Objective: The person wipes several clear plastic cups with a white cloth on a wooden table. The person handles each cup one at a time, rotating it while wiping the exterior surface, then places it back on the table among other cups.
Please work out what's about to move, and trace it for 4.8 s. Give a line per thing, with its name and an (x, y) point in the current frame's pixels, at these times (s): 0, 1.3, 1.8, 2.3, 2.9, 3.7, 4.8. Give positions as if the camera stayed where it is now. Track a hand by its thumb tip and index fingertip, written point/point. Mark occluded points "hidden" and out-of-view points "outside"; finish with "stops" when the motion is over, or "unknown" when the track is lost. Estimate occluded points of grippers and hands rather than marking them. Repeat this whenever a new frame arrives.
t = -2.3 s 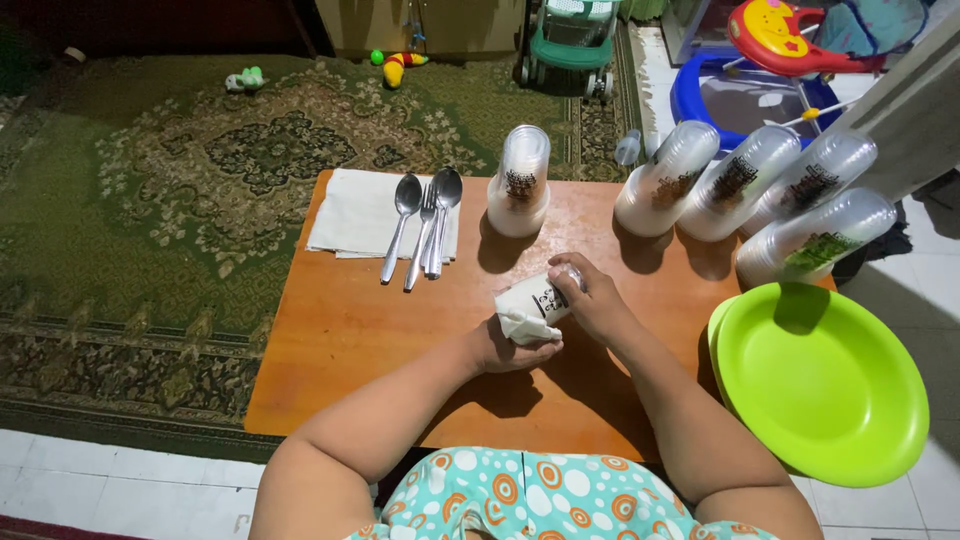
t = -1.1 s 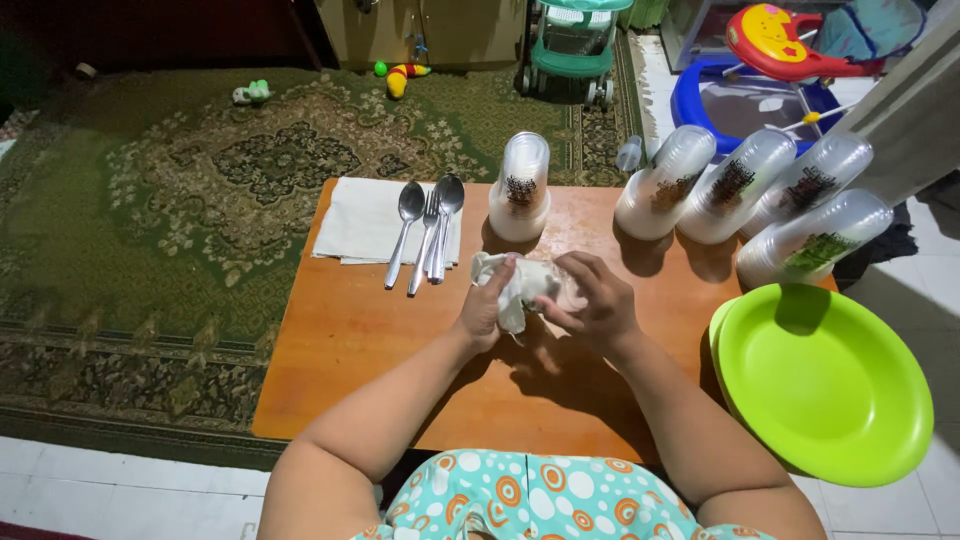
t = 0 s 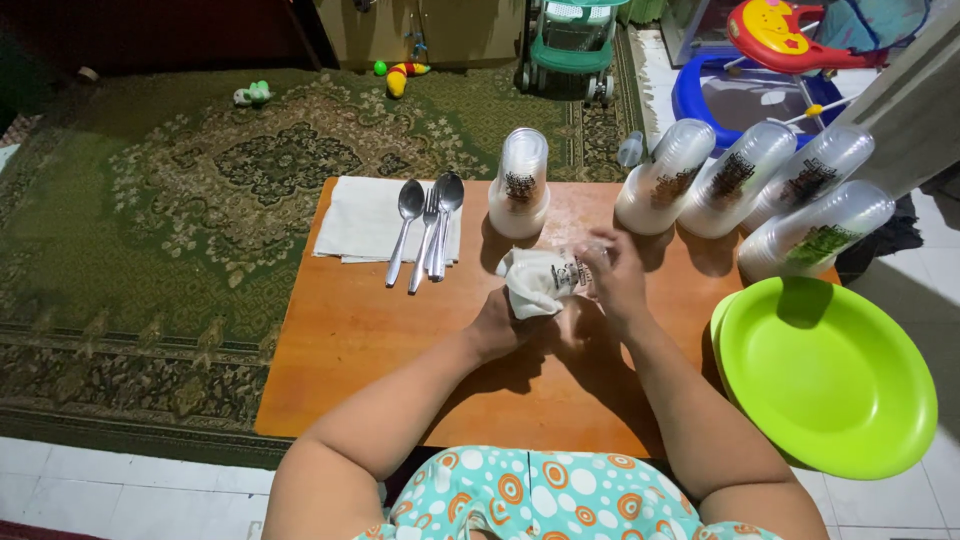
clear printed plastic cup: (562, 276) (525, 165) stops
clear printed plastic cup: (672, 164) (672, 164) (670, 166) (668, 150) (562, 272) (546, 281) (550, 279)
left hand: (548, 312)/(543, 290) (520, 256)/(516, 261) (520, 256)/(515, 261) (508, 271)/(519, 269) (501, 287)/(536, 271) (563, 301)/(551, 277) (531, 268)/(536, 276)
right hand: (578, 248)/(591, 234) (596, 143)/(617, 94) (673, 156)/(688, 114) (670, 154)/(715, 84) (571, 240)/(577, 254) (563, 257)/(568, 260) (556, 261)/(566, 246)

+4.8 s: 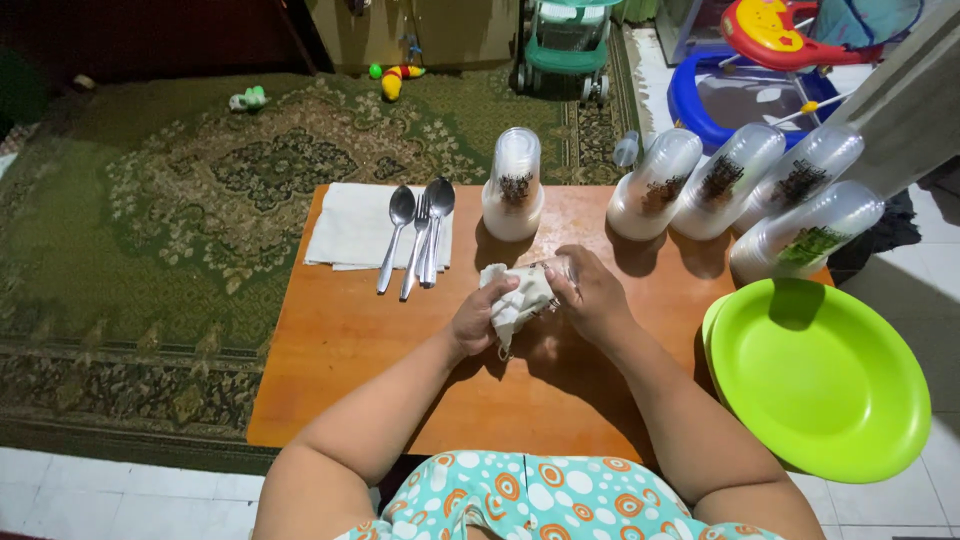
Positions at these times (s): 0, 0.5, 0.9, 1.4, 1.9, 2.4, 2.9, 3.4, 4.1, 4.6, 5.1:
clear printed plastic cup: (540, 285) (542, 284) (542, 283) (538, 283) (537, 288) (545, 290) (545, 280) (546, 279) (570, 263) (566, 209) (577, 203)
left hand: (522, 274)/(527, 282) (525, 279)/(527, 284) (523, 278)/(526, 283) (524, 284)/(522, 288) (550, 311)/(544, 305) (546, 320)/(550, 306) (536, 282)/(533, 280) (526, 281)/(526, 281) (536, 314)/(529, 297) (533, 300)/(528, 288) (538, 300)/(531, 287)
right hand: (547, 267)/(557, 250) (549, 264)/(557, 253) (548, 262)/(555, 250) (549, 261)/(554, 255) (559, 256)/(552, 267) (561, 259)/(552, 277) (555, 260)/(562, 255) (552, 271)/(560, 242) (579, 239)/(599, 225) (553, 188)/(578, 159) (566, 169)/(606, 140)

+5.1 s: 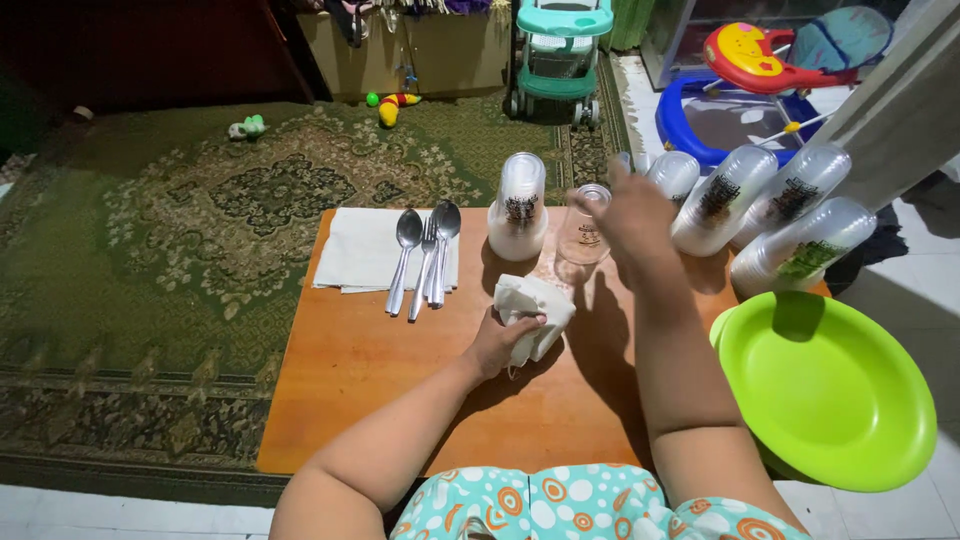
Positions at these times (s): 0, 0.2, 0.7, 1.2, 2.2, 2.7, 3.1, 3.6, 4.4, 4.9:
white cloth: (535, 310) (534, 312) (535, 313) (539, 316) (530, 303) (522, 313) (520, 321) (494, 308) (503, 316) (517, 333)
clear printed plastic cup: (672, 177) (672, 177) (672, 177) (653, 192) (562, 242) (538, 276) (528, 289) (514, 286) (515, 284) (519, 293)
left hand: (549, 320)/(541, 307) (545, 323)/(538, 312) (548, 328)/(542, 317) (548, 332)/(545, 320) (521, 321)/(531, 313) (541, 331)/(540, 321) (553, 353)/(542, 336) (504, 308)/(495, 310) (485, 274)/(515, 267) (499, 285)/(528, 282)
right hand: (573, 193)/(611, 166) (617, 176)/(654, 143) (578, 234)/(567, 187) (653, 169)/(669, 148) (550, 210)/(565, 192) (521, 224)/(540, 221) (508, 232)/(532, 245) (501, 242)/(529, 252) (496, 256)/(523, 239) (485, 296)/(502, 257)

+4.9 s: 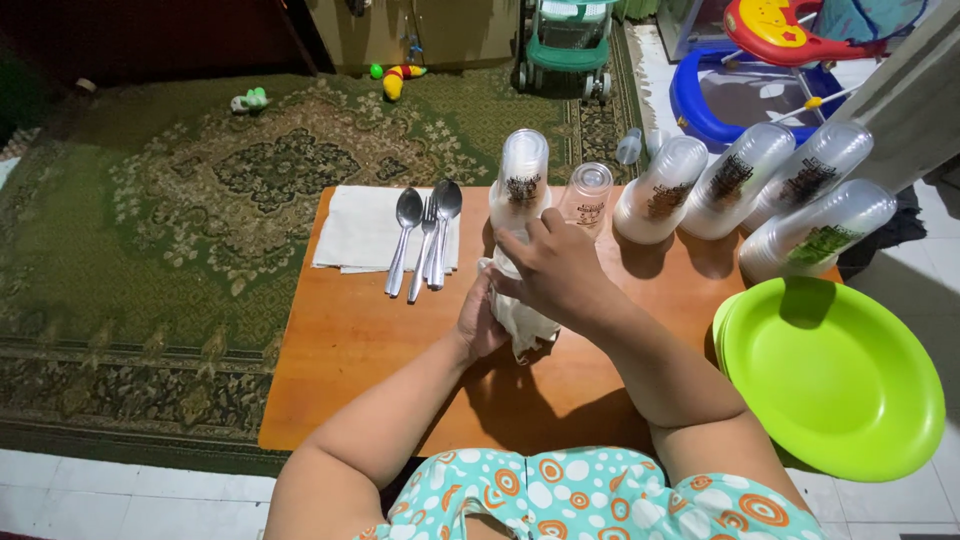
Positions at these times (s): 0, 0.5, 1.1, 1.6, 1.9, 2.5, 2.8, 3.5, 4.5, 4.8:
white cloth: (519, 314) (521, 316) (524, 316) (521, 299) (508, 274) (502, 273) (505, 272) (506, 273) (553, 309) (555, 312)
clear printed plastic cup: (521, 273) (521, 274) (529, 273) (534, 268) (534, 252) (534, 253) (530, 253) (529, 257) (647, 169) (600, 207)
left hand: (502, 264)/(531, 262) (502, 257)/(534, 257) (496, 251)/(536, 254) (495, 249)/(536, 251) (536, 300)/(538, 294) (535, 286)/(519, 272) (521, 268)/(528, 264) (524, 288)/(525, 265) (528, 307)/(526, 296) (529, 308)/(528, 300)
right hand: (486, 276)/(504, 235) (488, 275)/(501, 235) (484, 268)/(502, 237) (500, 239)/(521, 211) (522, 206)/(545, 206) (514, 212)/(544, 209) (513, 219)/(544, 212) (518, 217)/(547, 205) (595, 148)/(638, 110) (576, 172)/(602, 154)

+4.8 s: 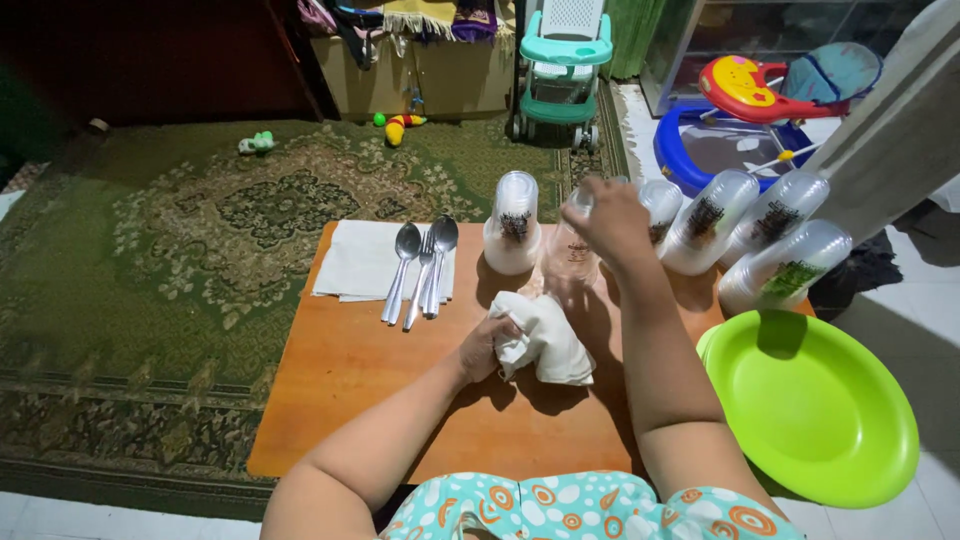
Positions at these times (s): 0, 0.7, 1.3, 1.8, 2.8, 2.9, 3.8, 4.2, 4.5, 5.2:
white cloth: (542, 337) (540, 336) (528, 323) (514, 316) (516, 358) (517, 356) (495, 318) (493, 312) (509, 318) (515, 327)
clear printed plastic cup: (658, 207) (644, 213) (613, 210) (527, 287) (510, 329) (511, 325) (519, 295) (518, 293) (537, 288) (569, 269)
left hand: (516, 334)/(515, 326) (513, 323)/(514, 322) (501, 307)/(522, 307) (540, 378)/(534, 337) (554, 365)/(540, 354) (551, 358)/(538, 350) (516, 298)/(518, 332) (499, 284)/(516, 309) (495, 324)/(523, 290) (449, 288)/(524, 283)
right hand: (559, 206)/(583, 191) (641, 189)/(658, 173) (636, 176)/(665, 165) (518, 231)/(539, 240) (475, 282)/(500, 294) (478, 280)/(502, 293) (518, 251)/(553, 275) (517, 256)/(555, 274) (527, 256)/(560, 262) (568, 246)/(605, 234)

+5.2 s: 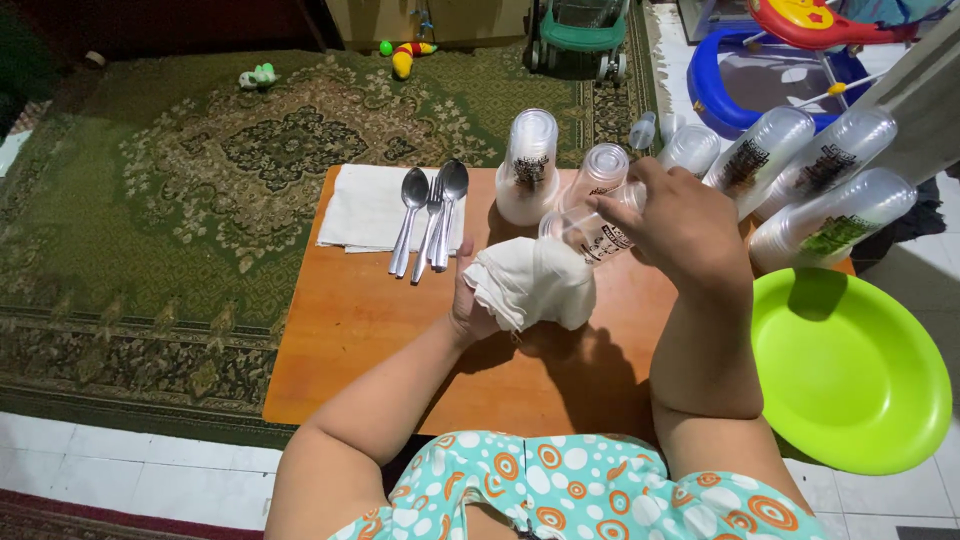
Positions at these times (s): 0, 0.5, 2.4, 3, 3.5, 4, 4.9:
white cloth: (530, 283) (532, 282) (655, 53) (702, 94) (705, 56) (721, 57) (527, 229)
clear printed plastic cup: (594, 226) (567, 248) (832, 42) (869, 95) (895, 40) (892, 52) (593, 211)
left hand: (458, 241)/(540, 235) (450, 230)/(540, 234) (700, 124)/(731, 115) (747, 194)/(733, 115) (741, 146)/(764, 91) (747, 135)/(792, 112) (554, 248)/(543, 200)
right hand: (591, 196)/(635, 181) (552, 199)/(593, 194) (393, 407)/(351, 424) (389, 455)/(377, 471) (396, 431)/(383, 419) (425, 398)/(399, 436) (610, 257)/(640, 128)

